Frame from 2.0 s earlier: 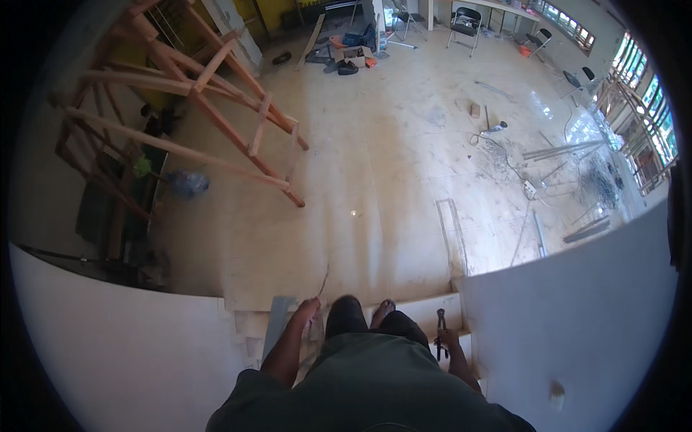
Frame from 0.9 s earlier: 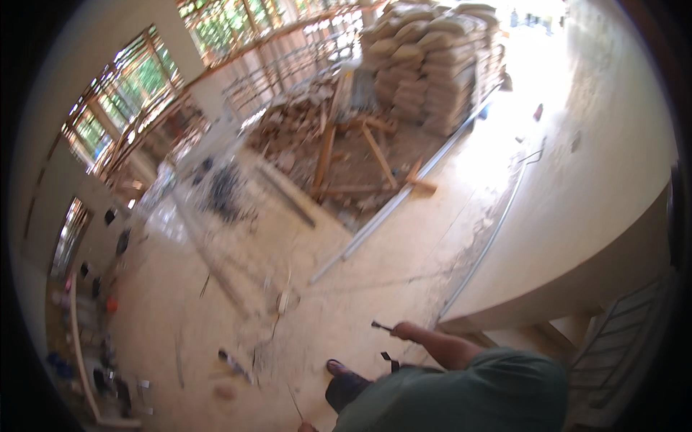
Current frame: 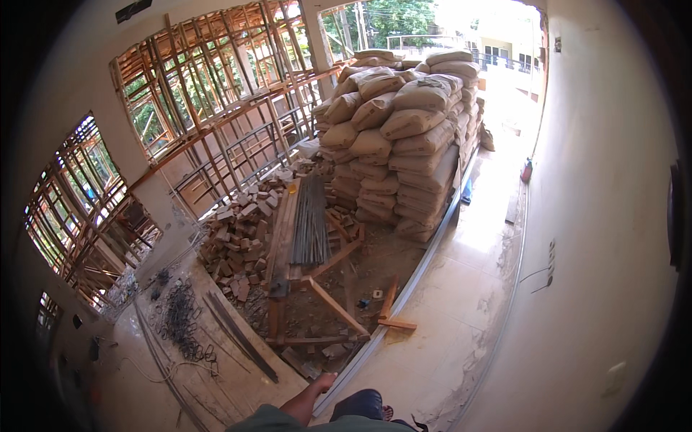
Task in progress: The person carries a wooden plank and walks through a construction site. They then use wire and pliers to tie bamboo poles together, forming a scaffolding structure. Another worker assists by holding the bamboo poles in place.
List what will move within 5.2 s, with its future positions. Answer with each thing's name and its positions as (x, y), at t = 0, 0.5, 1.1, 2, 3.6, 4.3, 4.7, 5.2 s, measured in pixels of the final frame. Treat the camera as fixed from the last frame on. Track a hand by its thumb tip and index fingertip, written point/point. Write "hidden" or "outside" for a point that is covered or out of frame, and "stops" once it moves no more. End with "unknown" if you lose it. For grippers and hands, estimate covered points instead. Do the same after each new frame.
dark metal pincer pliers: (479, 416) (509, 350) (529, 250) hidden (512, 119) (463, 96) (435, 86) (421, 67)
bundle of thin tie wire: hidden hidden hidden (496, 128) (484, 108) (443, 74) (435, 67) (417, 62)
left hand: (335, 373)/(333, 383) (422, 280)/(418, 289) (467, 193)/(466, 200) (496, 127)/(497, 130) (485, 109)/(487, 110) (443, 74)/(445, 76) (433, 66)/(436, 69) (420, 56)/(422, 57)
right hand: (443, 426)/outside (505, 336)/(502, 349) (530, 233)/(532, 237) (532, 169)/(534, 173) (512, 115)/(512, 115) (473, 106)/(474, 107) (436, 81)/(435, 82) (420, 62)/(419, 62)

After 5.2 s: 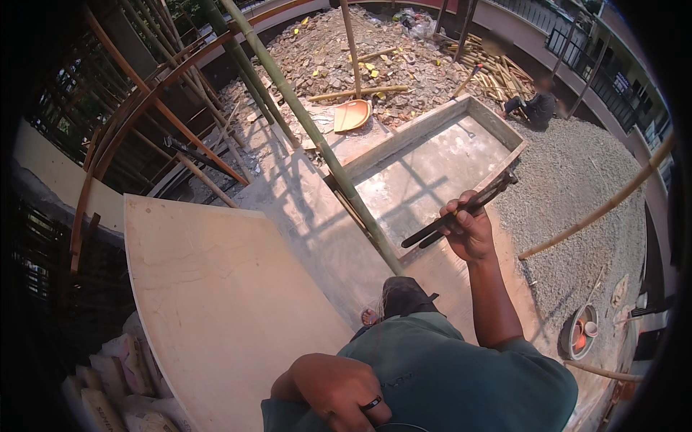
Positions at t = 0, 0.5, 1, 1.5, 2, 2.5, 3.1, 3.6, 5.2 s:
dark metal pincer pliers: (463, 210) (356, 62) (248, 41) (211, 33) (210, 29) (201, 36) (192, 44) (204, 74) (204, 74)
bundle of thin tie wire: (341, 344) (284, 119) (208, 79) (268, 49) (265, 64) (270, 78) (247, 97) (236, 89) (195, 71)
left hand: outside (233, 119)/(237, 126) (223, 80)/(226, 82) (261, 56)/(273, 68) (263, 71)/(264, 83) (269, 87)/(266, 99) (249, 102)/(253, 111) (232, 97)/(240, 103) (195, 79)/(196, 80)
right hand: (462, 215)/(462, 200) (332, 90)/(325, 87) (241, 68)/(237, 70) (229, 57)/(230, 63) (237, 62)/(235, 68) (247, 54)/(247, 60) (254, 54)/(242, 70) (240, 91)/(241, 91) (197, 74)/(197, 76)

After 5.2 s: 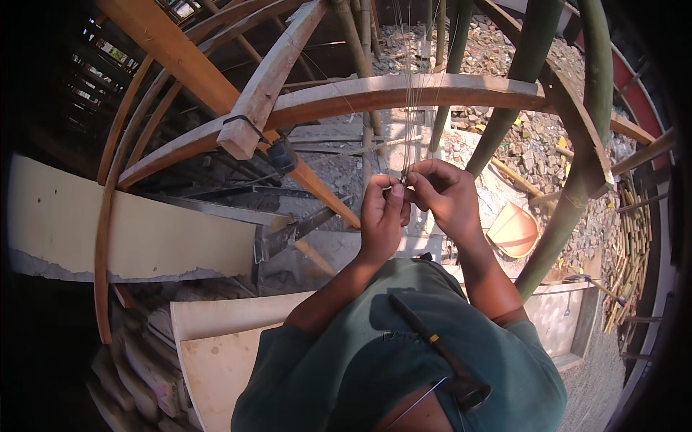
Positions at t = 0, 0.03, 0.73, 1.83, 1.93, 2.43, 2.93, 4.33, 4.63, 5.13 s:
bundle of thin tie wire: (409, 146) (409, 145) (421, 146) (392, 156) (381, 170) (348, 112) (405, 79) (468, 401) (430, 371) (409, 303)
thin length of tie wire: hidden hidden hidden hidden hidden (170, 205) (188, 219) hidden hidden hidden
left hand: (397, 186)/(399, 187) (397, 184)/(399, 185) (400, 181)/(405, 183) (323, 195)/(318, 191) (266, 210)/(261, 206) (179, 196)/(187, 209) (192, 208)/(203, 224) (429, 375)/(418, 362) (411, 390)/(401, 375) (378, 302)/(368, 294)
right hand: (413, 177)/(409, 176) (412, 176)/(409, 175) (417, 175)/(419, 175) (527, 172)/(519, 180) (510, 178)/(503, 185) (476, 126)/(469, 135) (509, 92)/(496, 100) (495, 430)/(497, 418) (433, 375)/(424, 370) (440, 308)/(432, 306)

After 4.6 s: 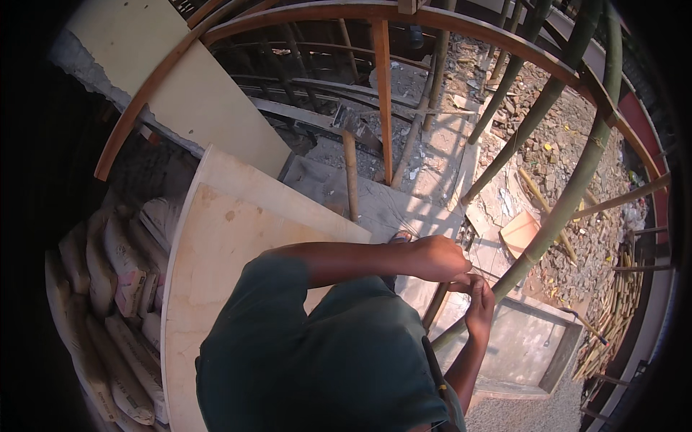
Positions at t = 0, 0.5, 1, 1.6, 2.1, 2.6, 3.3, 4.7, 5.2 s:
bundle of thin tie wire: (481, 271) (485, 167) (516, 56) (512, 20) (465, 23) (438, 13) (419, 17) hidden hidden
thin length of tie wire: hidden hidden hidden hidden hidden hidden hidden (457, 322) (453, 349)
left hand: (465, 286)/(451, 273) (468, 147)/(452, 151) (444, 45)/(440, 48) outside (403, 11)/(400, 12) (397, 9)/(396, 16) (399, 30)/(403, 30) (454, 315)/(452, 306) (458, 297)/(453, 287)
right hand: (482, 280)/(467, 280) (507, 181)/(495, 190) (606, 108)/(600, 89) (612, 63)/(606, 68) (605, 85)/(586, 92) (448, 26)/(452, 22) (435, 27)/(435, 30) (458, 336)/(452, 337) (442, 402)/(435, 401)

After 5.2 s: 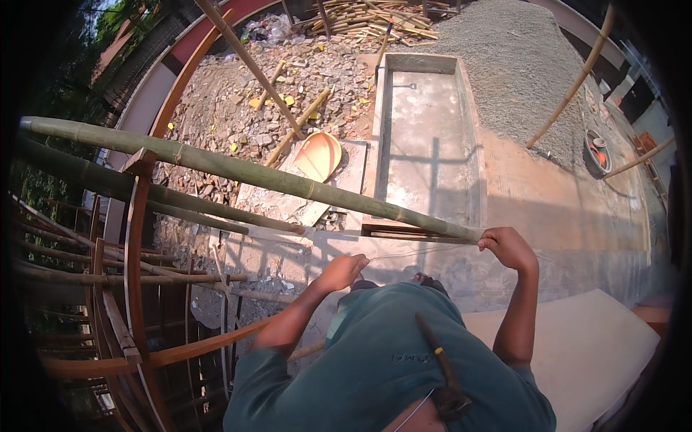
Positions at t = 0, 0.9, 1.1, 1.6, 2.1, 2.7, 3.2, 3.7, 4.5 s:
thin length of tie wire: (422, 252) (397, 239) (403, 227) (400, 216) (397, 212) (398, 223) (406, 238) (404, 233) (374, 241)
left hand: (368, 263)/(362, 266) (386, 243)/(382, 246) (384, 231)/(380, 237) (403, 226)/(401, 240) (401, 227)/(399, 240) (400, 228)/(398, 242) (398, 243)/(395, 250) (381, 243)/(373, 251) (362, 252)/(362, 256)
right hand: (482, 242)/(484, 247) (415, 238)/(418, 238) (425, 222)/(432, 225) (436, 167)/(419, 170) (406, 178)/(397, 182) (402, 225)/(399, 219) (421, 248)/(423, 244) (428, 231)/(431, 230) (388, 257)/(399, 262)

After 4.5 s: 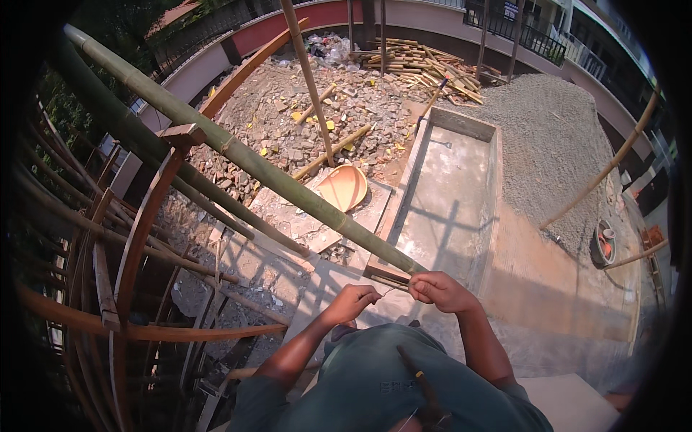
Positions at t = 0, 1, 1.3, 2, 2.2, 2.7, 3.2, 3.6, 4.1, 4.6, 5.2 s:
thin length of tie wire: (394, 288) (397, 236) (354, 280) (285, 255) (318, 270) (347, 295) (324, 292) (356, 290) (365, 299) (356, 301) (375, 279)
left hand: (378, 296)/(377, 299) (340, 276)/(332, 278) (318, 286)/(314, 290) (281, 277)/(303, 280) (282, 284)/(305, 278) (344, 303)/(341, 303) (323, 299)/(324, 300) (341, 302)/(341, 299) (342, 313)/(336, 315) (323, 296)/(325, 301) (345, 279)/(348, 273)
right hand: (404, 306)/(410, 313) (451, 246)/(447, 256) (417, 263)/(415, 273) (371, 248)/(352, 212) (340, 271)/(341, 269) (371, 279)/(373, 278) (377, 266)/(385, 271) (388, 251)/(392, 256) (415, 276)/(414, 275) (389, 312)/(391, 310) (399, 303)/(401, 307)

